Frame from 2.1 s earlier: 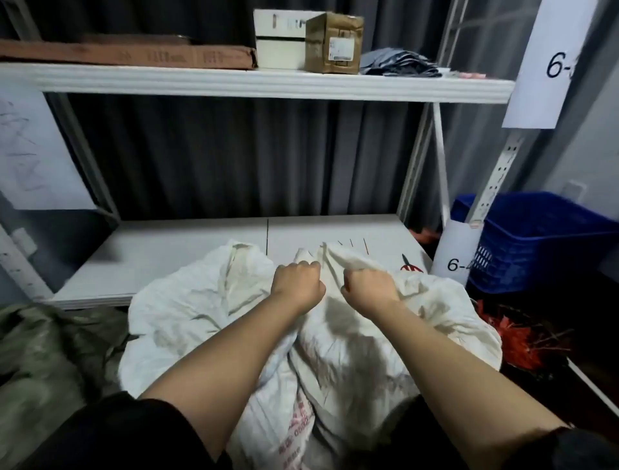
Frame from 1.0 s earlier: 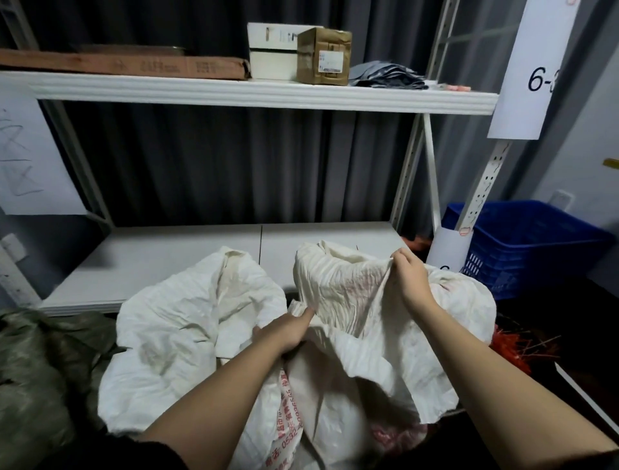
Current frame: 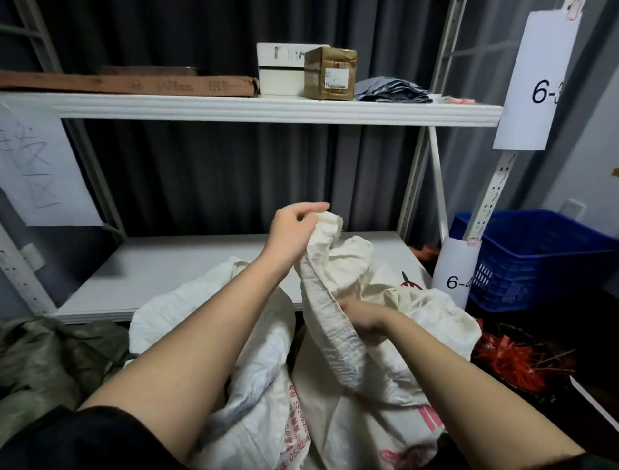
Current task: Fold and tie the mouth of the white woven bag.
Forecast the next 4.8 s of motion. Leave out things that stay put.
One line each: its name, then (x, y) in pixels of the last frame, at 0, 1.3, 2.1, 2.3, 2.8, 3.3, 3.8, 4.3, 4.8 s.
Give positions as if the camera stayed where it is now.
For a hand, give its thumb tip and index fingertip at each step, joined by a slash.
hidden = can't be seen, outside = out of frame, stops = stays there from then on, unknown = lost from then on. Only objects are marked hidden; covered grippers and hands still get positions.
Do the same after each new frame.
white woven bag with red and green print: (372, 359) (359, 335) (361, 314) (362, 312) (347, 318) (371, 297) (369, 311) (375, 310) (381, 310)
left hand: (313, 218)/(326, 205) (263, 197)/(296, 194) (292, 227)/(291, 190) (348, 178)/(327, 162) (255, 170)/(285, 165) (353, 159)/(331, 126) (288, 169)/(316, 162) (301, 196)/(302, 159) (277, 172)/(289, 167)
right hand: (328, 324)/(319, 322) (339, 213)/(322, 210) (398, 146)/(391, 151) (374, 125)/(372, 122) (364, 238)/(370, 242) (442, 114)/(438, 110) (452, 216)/(455, 202) (472, 187)/(469, 202) (413, 180)/(423, 154)

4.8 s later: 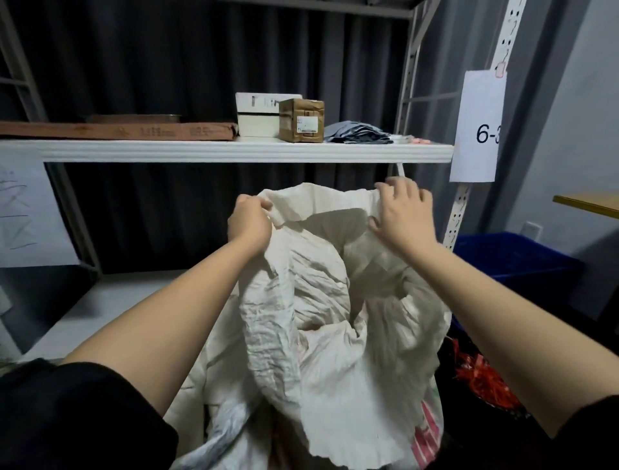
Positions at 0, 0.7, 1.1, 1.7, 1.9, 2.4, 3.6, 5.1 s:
white woven bag with red and green print: (353, 334) (362, 324) (348, 297) (345, 293) (339, 295) (330, 296) (322, 300) (321, 300)
left hand: (253, 210)/(264, 204) (275, 204)/(278, 204) (340, 272)/(318, 243) (285, 247)/(285, 236) (272, 243)/(282, 233) (255, 216)/(275, 223) (272, 256)/(283, 245) (267, 246)/(275, 249)
right hand: (374, 214)/(381, 191) (330, 174)/(330, 180) (328, 93)/(320, 98) (340, 123)/(338, 121) (317, 154)/(330, 156) (308, 145)/(324, 149) (315, 196)/(303, 173) (350, 187)/(358, 199)

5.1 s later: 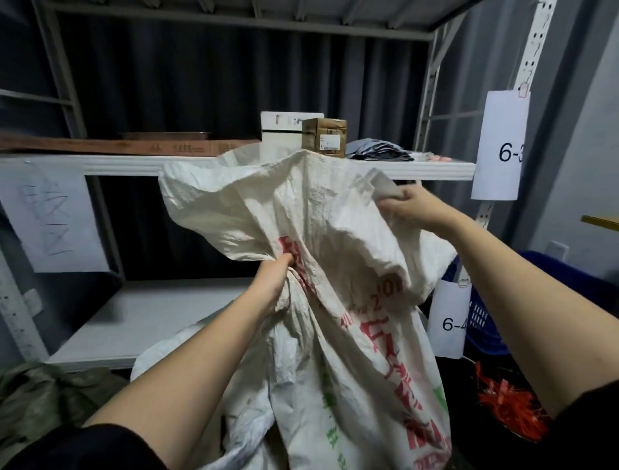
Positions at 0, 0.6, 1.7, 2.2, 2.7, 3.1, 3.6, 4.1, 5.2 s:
white woven bag with red and green print: (343, 315) (352, 318) (353, 316) (351, 314) (346, 312) (349, 322) (373, 335) (366, 341) (377, 380)
left hand: (292, 260)/(299, 263) (344, 249)/(333, 248) (362, 252)/(349, 254) (324, 257)/(332, 256) (332, 230)/(343, 238) (341, 238)/(354, 246) (388, 332)/(363, 302) (373, 307)/(368, 301) (364, 330)/(344, 297)
right hand: (375, 204)/(382, 216) (316, 145)/(312, 159) (361, 112)/(357, 121) (365, 148)/(401, 122) (374, 228)/(364, 230) (327, 247)/(327, 235) (358, 238)/(354, 241) (352, 234)/(348, 242) (370, 308)/(374, 294)

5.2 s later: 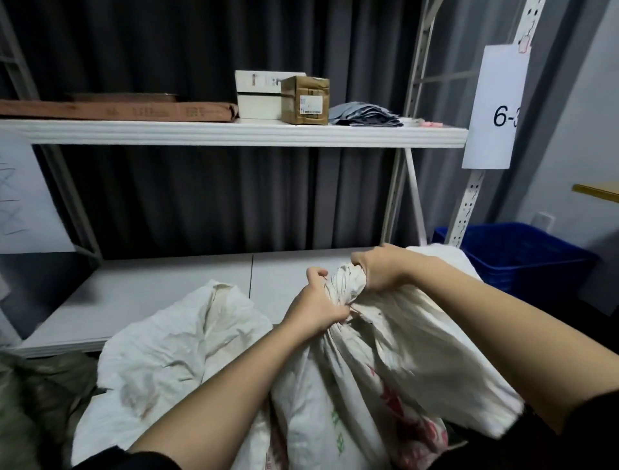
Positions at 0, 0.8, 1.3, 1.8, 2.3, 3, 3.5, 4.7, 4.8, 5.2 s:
white woven bag with red and green print: (358, 359) (359, 346) (357, 356) (371, 360) (365, 361) (361, 364) (362, 370) stops
left hand: (346, 309)/(325, 274) (347, 291)/(348, 291) (363, 311)/(354, 296) (356, 313)/(348, 272) (347, 283)/(336, 295) (361, 287)/(359, 308) (346, 306)/(337, 277) (358, 298)/(358, 309) (378, 296)/(370, 310) (369, 313)/(340, 307)
right hand: (352, 285)/(357, 270) (354, 295)/(343, 266) (361, 256)/(357, 257) (374, 320)/(372, 311) (350, 272)/(344, 261) (367, 316)/(352, 267) (374, 306)/(364, 278) (374, 319)/(350, 281) (384, 313)/(358, 269) (376, 288)/(387, 275)

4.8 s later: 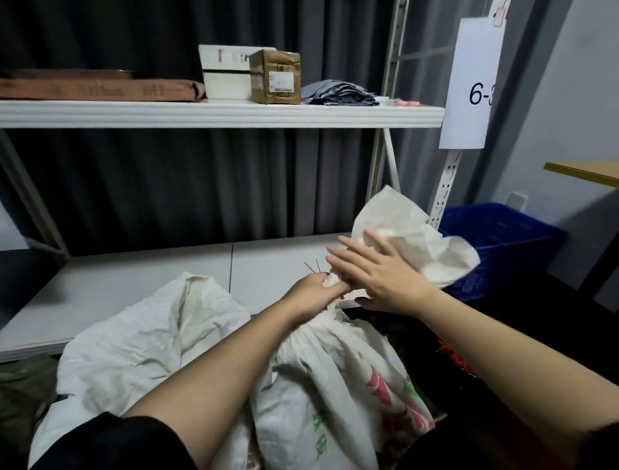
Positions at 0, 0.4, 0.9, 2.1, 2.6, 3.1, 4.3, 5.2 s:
white woven bag with red and green print: (343, 354) (341, 357) (347, 357) (336, 353) (338, 364) (338, 363) (333, 365) (329, 362)
left hand: (354, 282)/(347, 296) (345, 300)/(317, 294) (320, 303)/(314, 291) (333, 286)/(327, 276) (356, 311)/(329, 289) (352, 300)/(340, 285) (346, 320)/(338, 293) (322, 322)/(321, 313)
right hand: (361, 299)/(334, 255) (353, 274)/(364, 260) (354, 283)/(362, 264) (319, 313)/(329, 271) (316, 333)/(314, 313) (310, 336)/(319, 316) (336, 274)/(340, 283) (319, 274)/(314, 276)

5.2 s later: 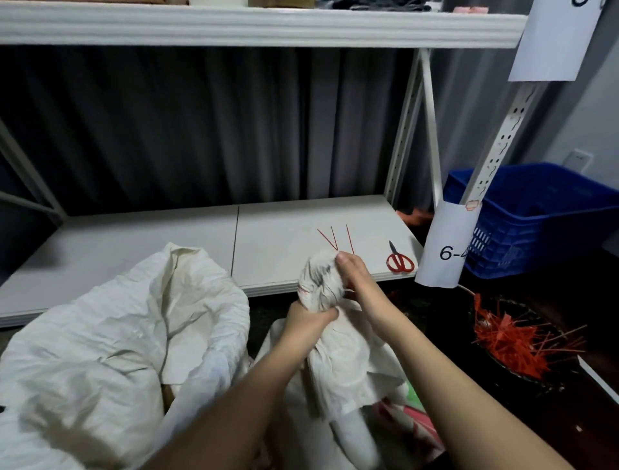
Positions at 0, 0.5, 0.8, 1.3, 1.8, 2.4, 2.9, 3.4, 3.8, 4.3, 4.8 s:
white woven bag with red and green print: (343, 368) (340, 331) (326, 316) (322, 312) (329, 309) (369, 368) (368, 380) (372, 383) (375, 383) (371, 382) (362, 381)
red zip tie: (335, 239) (335, 239) (335, 239) (322, 241) (326, 223) (311, 274) (323, 300) (326, 306) (324, 306) (330, 325) (320, 313)
left hand: (336, 314)/(335, 302) (321, 287)/(317, 284) (321, 286)/(317, 287) (320, 290)/(318, 286) (326, 281)/(324, 282) (361, 303)/(351, 292) (373, 315)/(336, 278) (379, 317)/(338, 278) (387, 324)/(348, 285) (377, 308)/(348, 285) (369, 301)/(341, 282)
right hand: (334, 256)/(328, 256) (359, 267)/(358, 267) (344, 274)/(339, 260) (344, 272)/(339, 266) (350, 250)/(349, 247) (375, 283)/(364, 286) (387, 297)/(378, 302) (384, 293)/(383, 285) (388, 289)/(377, 281) (389, 295)/(394, 298) (351, 299)/(368, 298)

